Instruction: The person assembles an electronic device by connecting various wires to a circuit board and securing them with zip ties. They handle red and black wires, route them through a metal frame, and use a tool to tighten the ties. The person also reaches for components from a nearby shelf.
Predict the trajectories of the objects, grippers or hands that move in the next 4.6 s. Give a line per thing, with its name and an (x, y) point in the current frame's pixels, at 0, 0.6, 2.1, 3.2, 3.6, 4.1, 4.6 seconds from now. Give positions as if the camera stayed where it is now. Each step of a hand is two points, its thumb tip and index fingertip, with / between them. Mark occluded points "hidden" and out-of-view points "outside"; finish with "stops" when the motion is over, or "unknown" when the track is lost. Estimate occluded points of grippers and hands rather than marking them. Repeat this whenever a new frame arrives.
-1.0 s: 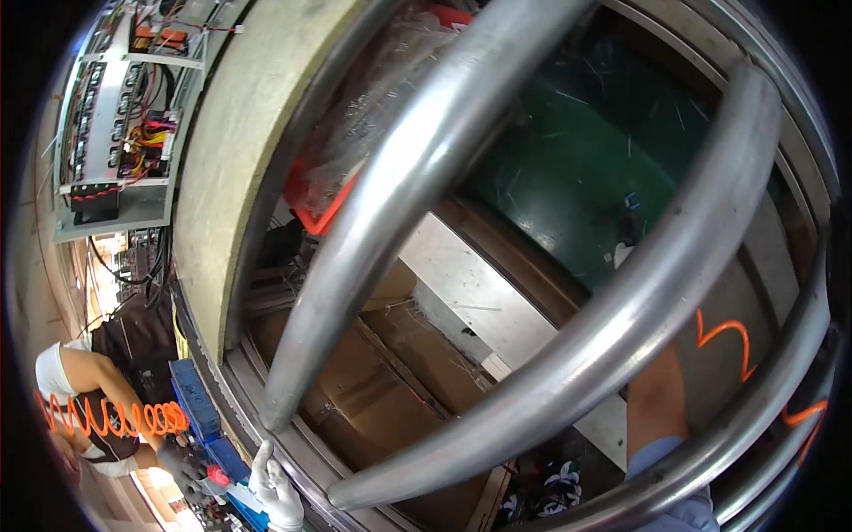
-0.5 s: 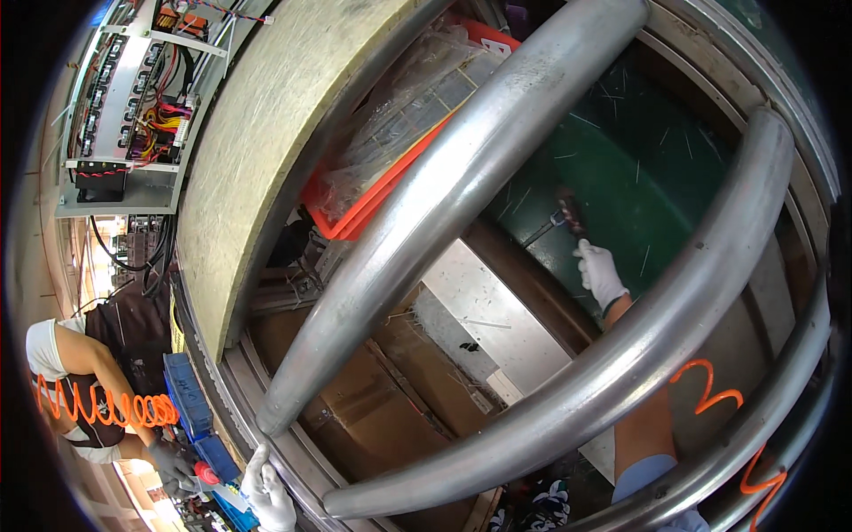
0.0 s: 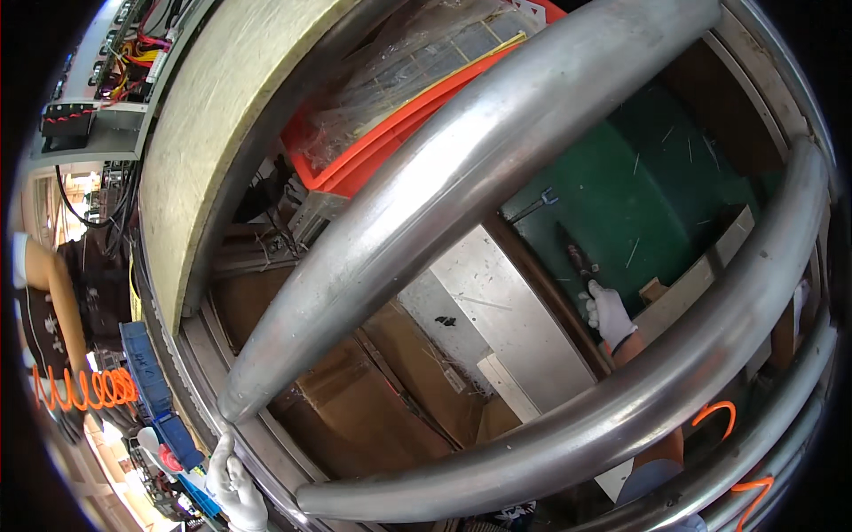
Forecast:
dark pneumatic screwdriver: (578, 258) (527, 203) (558, 248) (524, 223) (561, 215) (534, 226) (569, 253)
right hand: (590, 278)/(584, 294) (541, 231)/(543, 241) (586, 290)/(588, 292) (544, 245)/(546, 239) (581, 246)/(577, 244) (565, 252)/(563, 246) (594, 284)/(602, 288)

